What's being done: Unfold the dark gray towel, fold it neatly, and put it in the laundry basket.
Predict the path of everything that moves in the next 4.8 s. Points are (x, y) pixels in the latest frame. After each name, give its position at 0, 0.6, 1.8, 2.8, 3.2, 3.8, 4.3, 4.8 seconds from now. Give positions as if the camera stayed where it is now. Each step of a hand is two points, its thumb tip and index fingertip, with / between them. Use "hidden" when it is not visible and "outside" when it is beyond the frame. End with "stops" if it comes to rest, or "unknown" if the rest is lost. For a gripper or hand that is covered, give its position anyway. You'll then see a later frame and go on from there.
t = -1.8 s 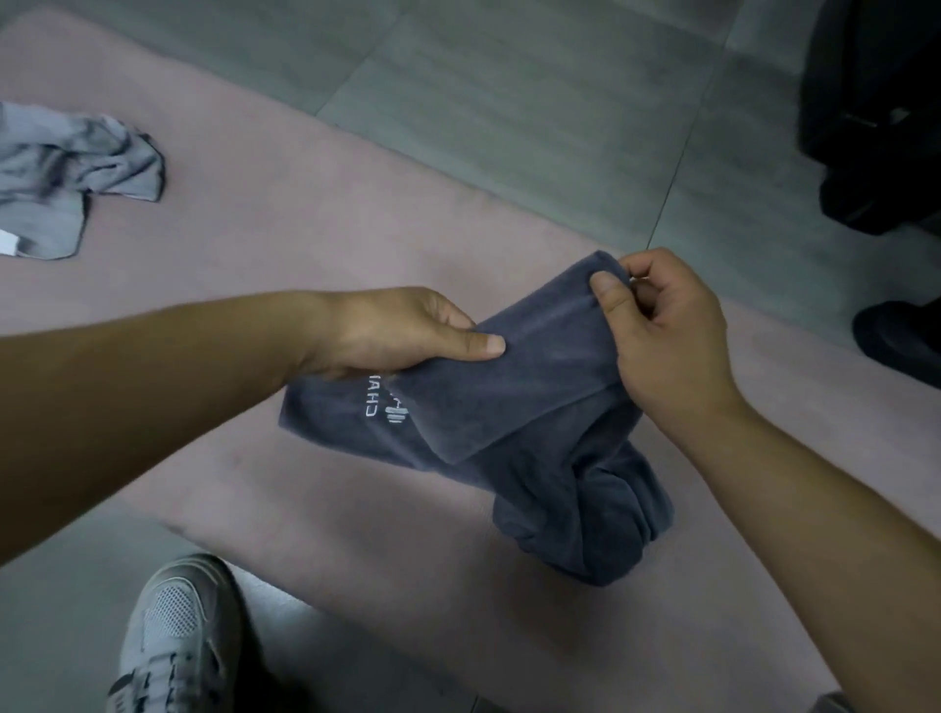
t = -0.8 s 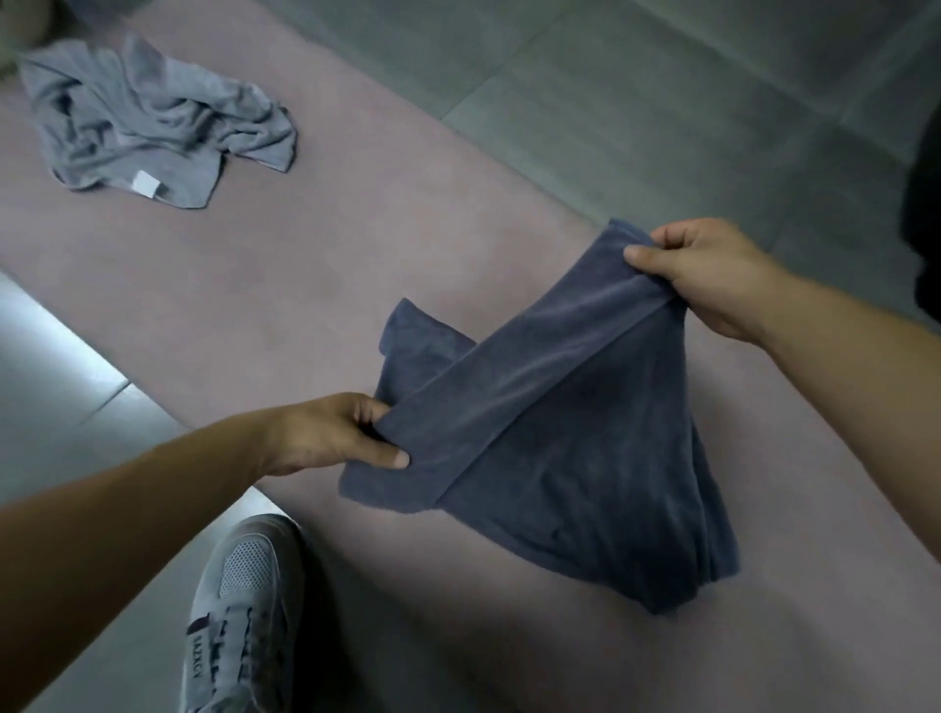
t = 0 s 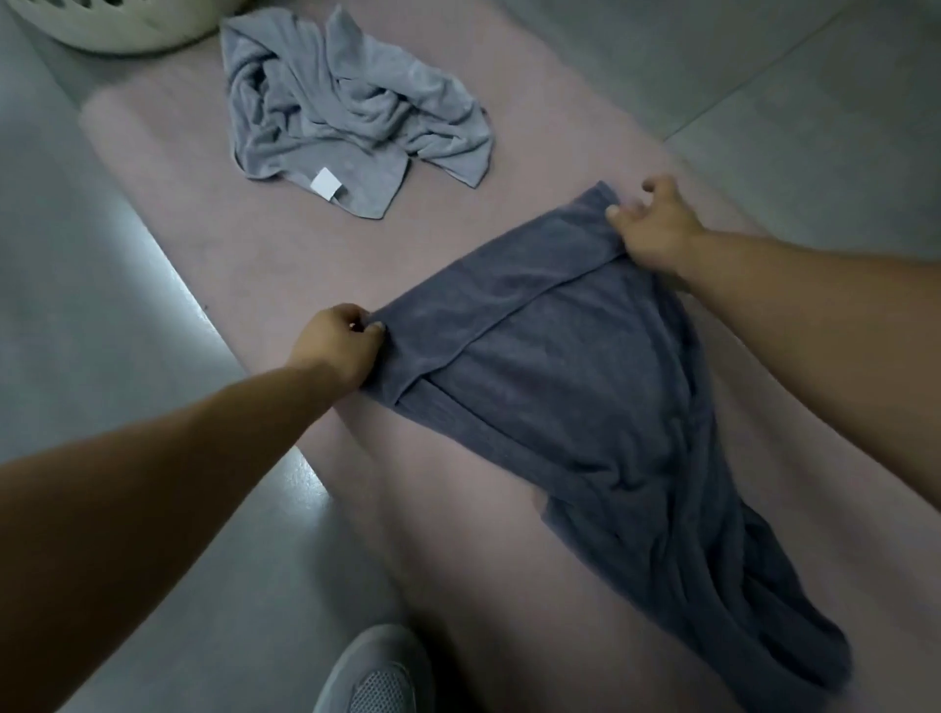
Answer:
dark gray towel: (617, 419) (622, 413) (851, 618) outside outside (910, 657) (929, 697) outside
left hand: (381, 323)/(380, 333) (676, 544)/(708, 525) (877, 514)/(870, 539) outside outside outside outside outside
right hand: (610, 209)/(638, 195) (727, 640)/(767, 643) outside outside outside outside outside outside

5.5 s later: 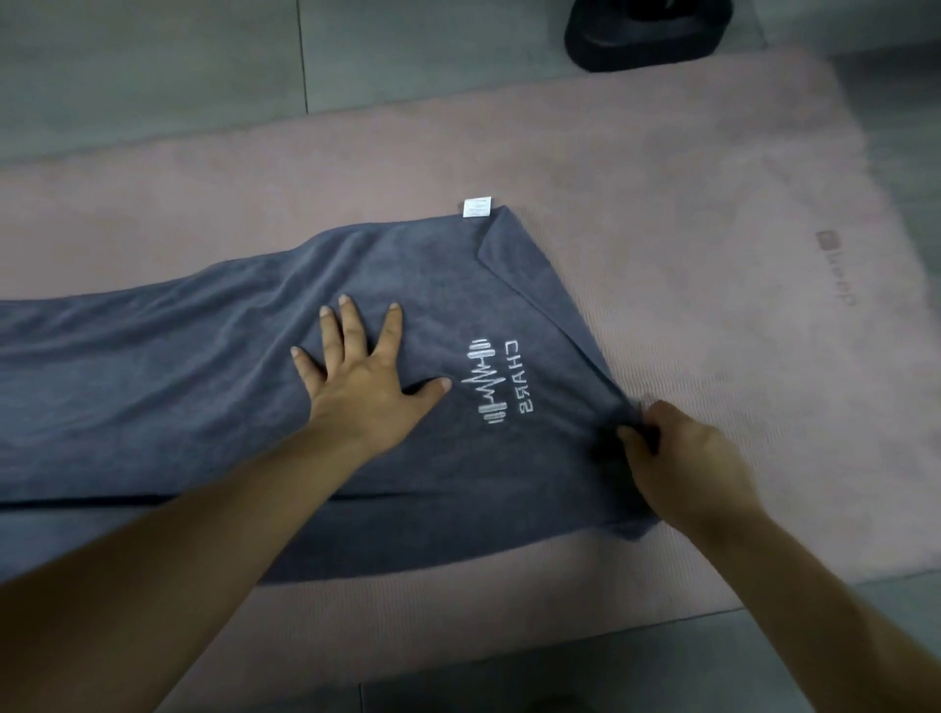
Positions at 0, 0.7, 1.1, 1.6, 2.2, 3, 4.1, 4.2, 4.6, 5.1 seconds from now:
dark gray towel: (279, 397) (275, 389) (317, 401) (326, 398) (296, 396) (215, 400) (105, 391) (106, 391) (111, 393) (55, 402)
left hand: (450, 376)/(393, 300) (406, 327)/(374, 265) (333, 243)/(316, 222) (307, 200)/(302, 201) (250, 215)/(213, 226) (96, 238)/(74, 248) outside outside outside outside
right hand: (625, 427)/(645, 435) (558, 197)/(564, 203) (557, 174)/(583, 174) (580, 154)/(583, 181) (502, 154)/(532, 143) (283, 238)/(307, 184) (95, 294)/(128, 241) (93, 295)/(127, 242) (87, 296)/(127, 242) (43, 376)/(65, 334)

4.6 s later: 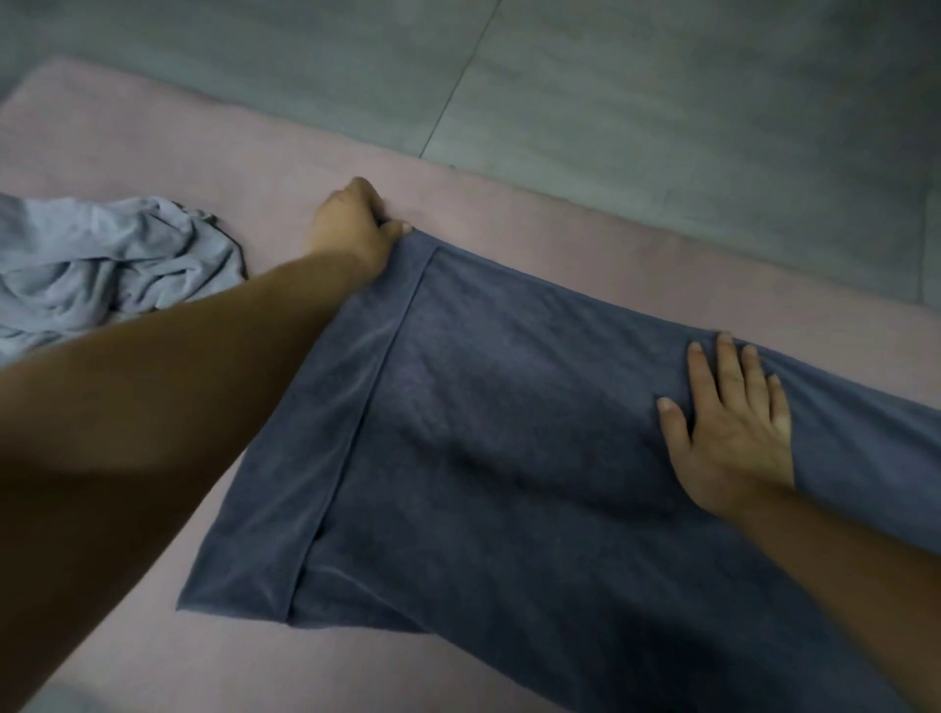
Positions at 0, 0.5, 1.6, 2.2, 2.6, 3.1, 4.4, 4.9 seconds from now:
dark gray towel: (617, 492) (614, 500) (694, 525) (697, 552) (694, 568) (716, 608) (882, 670) (931, 699)
left hand: (407, 219)/(378, 213) (421, 344)/(408, 341) (402, 614)/(402, 593) (368, 682)/(378, 643) outside/(426, 685) outside/(472, 712) outside outside
right hand: (667, 398)/(699, 350) (641, 483)/(651, 435) (607, 712)/(613, 674) (596, 697)/(602, 683) outside outside outside outside

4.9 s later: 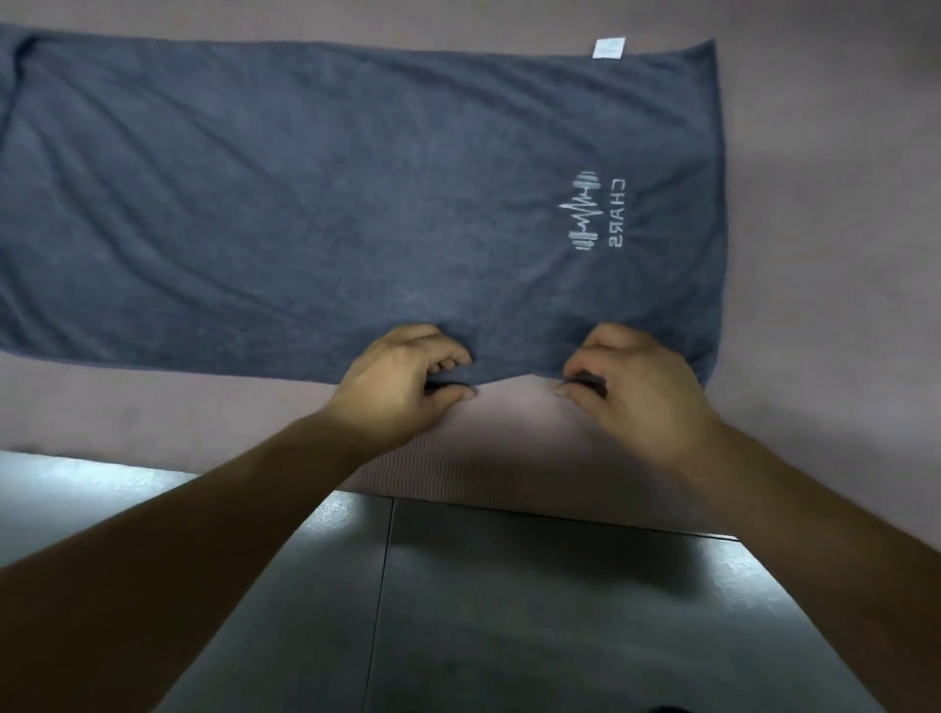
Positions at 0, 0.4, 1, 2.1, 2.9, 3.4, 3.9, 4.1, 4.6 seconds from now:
dark gray towel: (338, 213) (341, 220) (335, 226) (346, 221) (349, 206) (100, 222) (66, 214) (67, 225) (27, 209)
left hand: (474, 388)/(469, 366) (478, 388)/(469, 368) (476, 379)/(472, 378) (491, 395)/(479, 370) (235, 289)/(228, 296) outside outside outside outside
right hand: (561, 388)/(573, 381) (577, 397)/(596, 385) (611, 406)/(618, 407) (722, 359)/(732, 366) (368, 310)/(369, 270) (16, 196)/(44, 189) outside outside outside

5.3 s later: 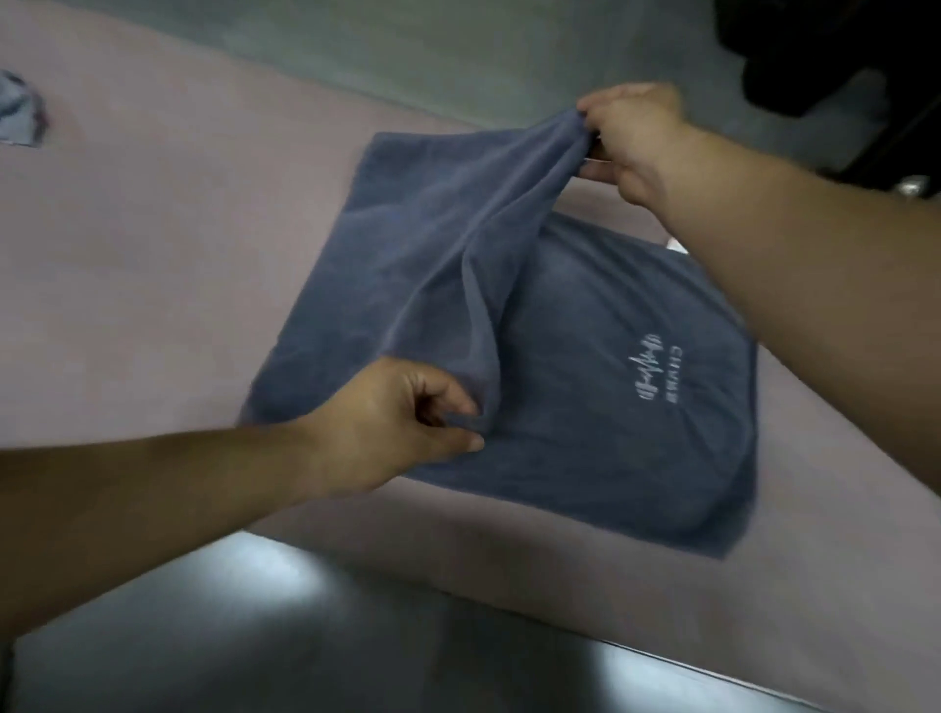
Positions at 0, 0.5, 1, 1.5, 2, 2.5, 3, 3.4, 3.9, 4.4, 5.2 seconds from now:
dark gray towel: (507, 338) (582, 358) (597, 361) (615, 372) (608, 363) (589, 386) (569, 374) (559, 370) (566, 376) (588, 369) (576, 373)
left hand: (477, 444)/(475, 429) (705, 521)/(697, 512) (749, 552)/(739, 550) (518, 425)/(506, 408) (421, 457)/(421, 444) (370, 428)/(339, 460) (372, 442)/(356, 458) (340, 454)/(339, 450) (387, 427)/(381, 421) (539, 378)/(509, 324) (465, 320)/(428, 287)
right hand: (588, 126)/(576, 104) (770, 281)/(757, 258) (767, 276)/(753, 277) (684, 396)/(680, 382) (623, 499)/(623, 504) (497, 235)/(500, 221) (474, 172)/(478, 177) (461, 159)/(470, 168) (505, 292)/(505, 277) (636, 497)/(646, 439) (633, 375)/(644, 342)

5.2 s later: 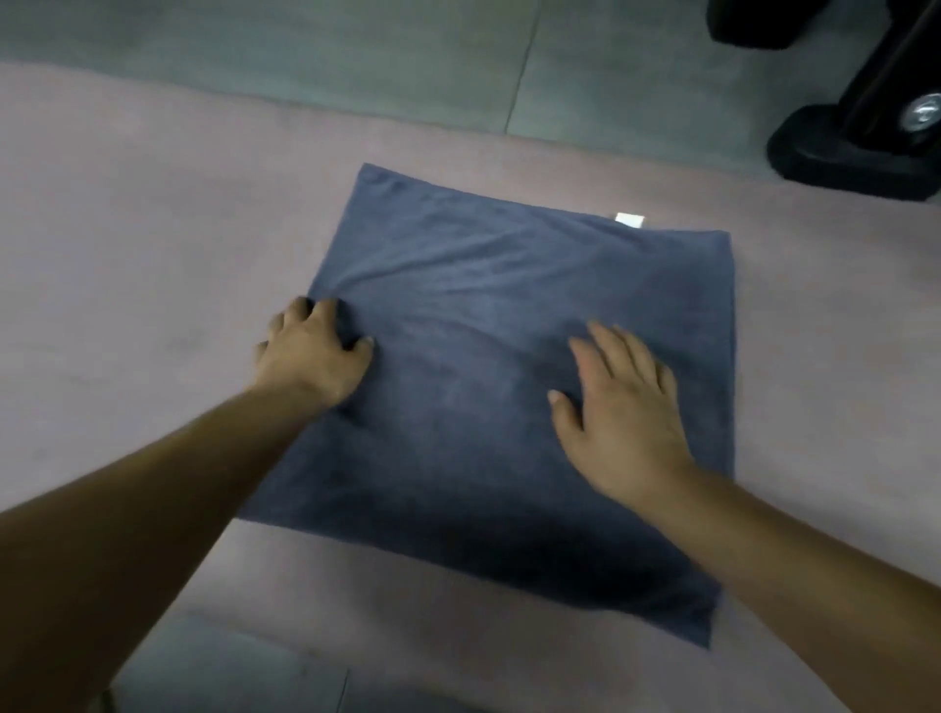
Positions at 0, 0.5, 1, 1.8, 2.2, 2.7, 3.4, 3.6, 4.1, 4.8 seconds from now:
dark gray towel: (500, 390) (481, 401) (476, 388) (611, 401) (615, 401) (620, 402) (619, 412) (610, 384) (551, 366) (535, 305)
left hand: (369, 338)/(332, 304) (263, 461)/(240, 457) (260, 483)/(250, 491) (722, 612)/(696, 600) (743, 638)/(706, 633) (540, 381)/(502, 346) (600, 227)/(579, 223) (498, 222)/(490, 219) (426, 287)/(397, 269) (398, 239)/(362, 247)
right hand: (558, 390)/(579, 346) (360, 184)/(376, 171) (367, 140)/(372, 114) (755, 234)/(722, 215) (735, 237)/(722, 212) (743, 392)/(765, 371) (668, 567)/(666, 531) (752, 501)/(737, 485) (725, 369)/(712, 388) (700, 316)/(707, 347)

